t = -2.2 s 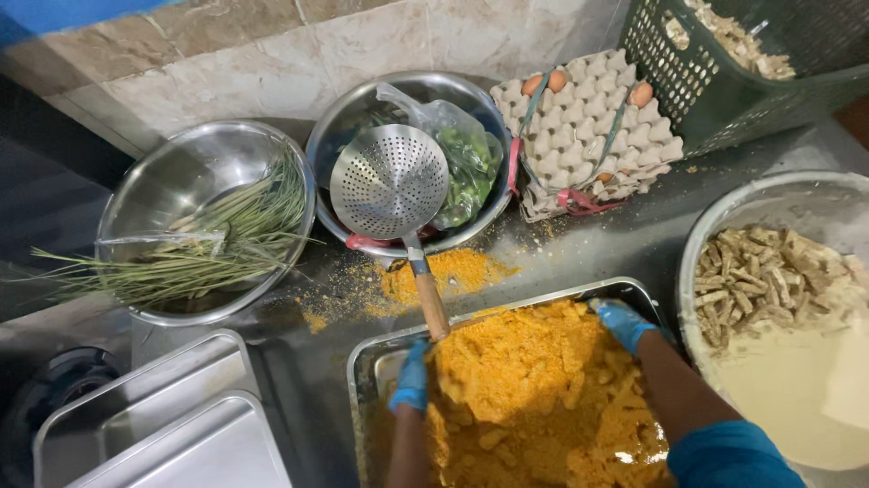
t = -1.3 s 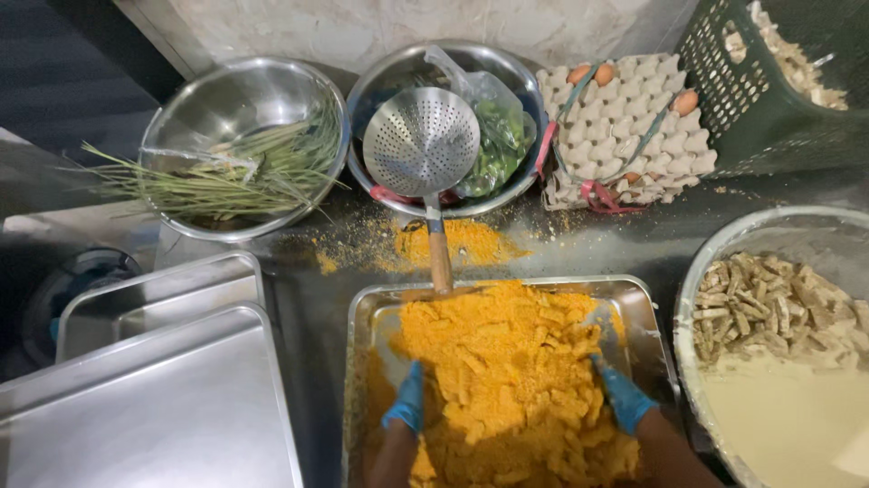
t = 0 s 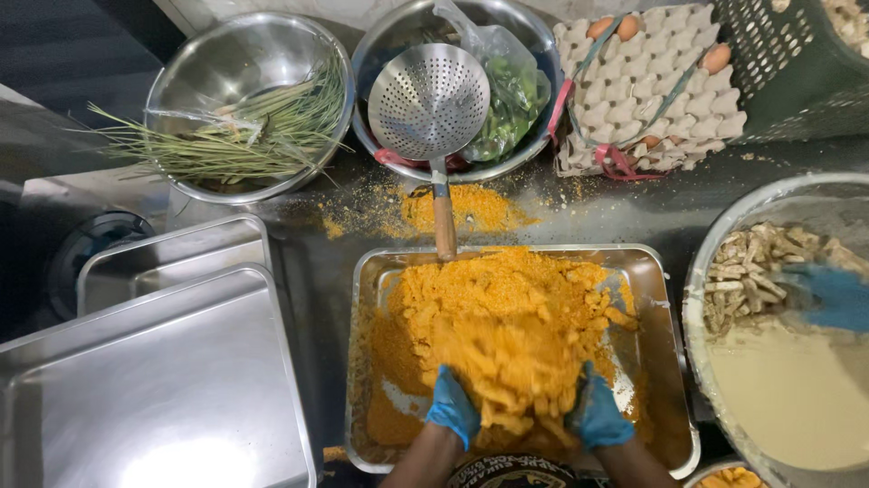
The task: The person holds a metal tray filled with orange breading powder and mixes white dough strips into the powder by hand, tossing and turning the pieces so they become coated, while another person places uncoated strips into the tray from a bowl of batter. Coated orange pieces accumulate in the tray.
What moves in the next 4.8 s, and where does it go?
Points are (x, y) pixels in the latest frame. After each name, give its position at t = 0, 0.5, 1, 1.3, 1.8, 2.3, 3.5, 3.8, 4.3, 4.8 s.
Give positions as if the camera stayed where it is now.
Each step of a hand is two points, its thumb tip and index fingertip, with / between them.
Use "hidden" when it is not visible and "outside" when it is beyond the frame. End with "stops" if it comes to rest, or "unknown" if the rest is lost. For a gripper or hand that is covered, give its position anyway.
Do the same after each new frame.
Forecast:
pile of dough strips in orange breadcrumbs: (509, 346) (504, 339) (510, 343) (506, 327) (503, 338) (509, 335) (504, 334) (503, 345) stops
left hand: (446, 354)/(478, 343) (401, 374)/(408, 386) (458, 378)/(501, 373) (454, 352)/(498, 357) (391, 271)/(380, 262) (454, 257)/(466, 269) (462, 311)/(490, 304) (406, 330)/(393, 331) (415, 348)/(453, 354) (442, 326)/(455, 334)
right hand: (576, 353)/(549, 353) (600, 372)/(582, 383) (565, 372)/(549, 363) (596, 372)/(584, 337) (614, 257)/(626, 251) (544, 258)/(533, 265) (571, 316)/(546, 308) (613, 324)/(604, 321) (587, 344)/(576, 337) (588, 343)/(572, 339)

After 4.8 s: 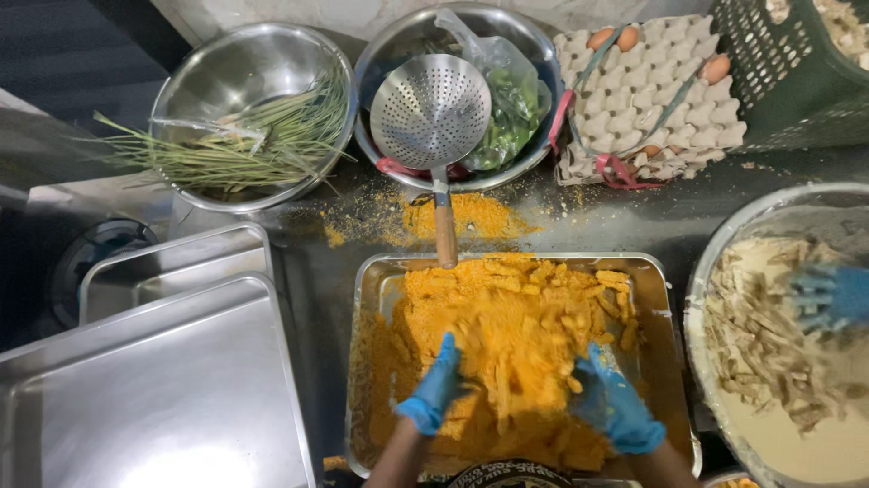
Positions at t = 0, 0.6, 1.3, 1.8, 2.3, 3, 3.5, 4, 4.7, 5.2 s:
pile of dough strips in orange breadcrumbs: (511, 352) (504, 351) (500, 353) (501, 354) (510, 349) (502, 354) (506, 338) (502, 345) (504, 330) (506, 341)
left hand: (444, 333)/(457, 342) (406, 255)/(422, 260) (407, 299)/(399, 297) (407, 323)/(426, 342) (450, 324)/(476, 327) (414, 371)/(437, 390) (429, 358)/(472, 361) (406, 384)/(450, 386) (427, 347)/(458, 364) (398, 260)/(396, 256)
right hand: (590, 352)/(574, 347) (601, 255)/(585, 257) (599, 309)/(598, 305) (608, 323)/(604, 336) (585, 325)/(553, 327) (601, 374)/(584, 383) (563, 379)/(543, 363) (587, 389)/(557, 402) (602, 361)/(587, 368) (579, 261)/(574, 256)

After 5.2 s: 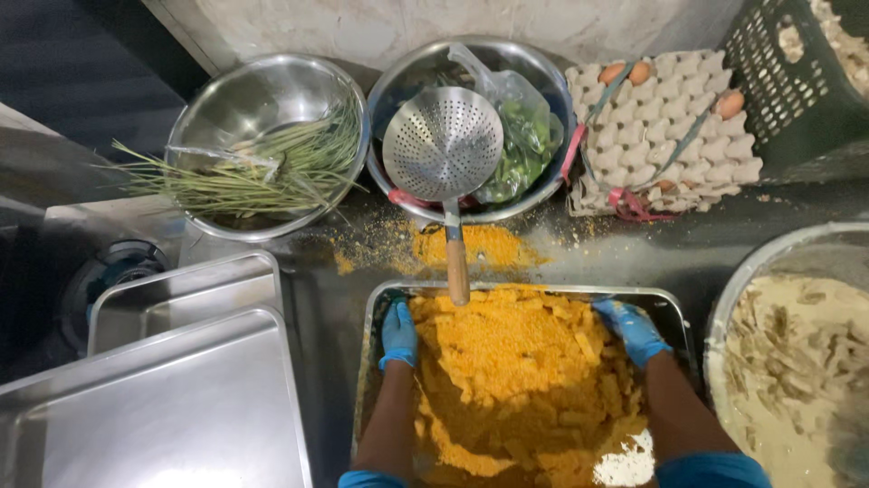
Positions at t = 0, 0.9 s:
left hand: (407, 288)/(405, 283) (410, 322)/(405, 348)
right hand: (591, 292)/(585, 286) (596, 327)/(601, 325)

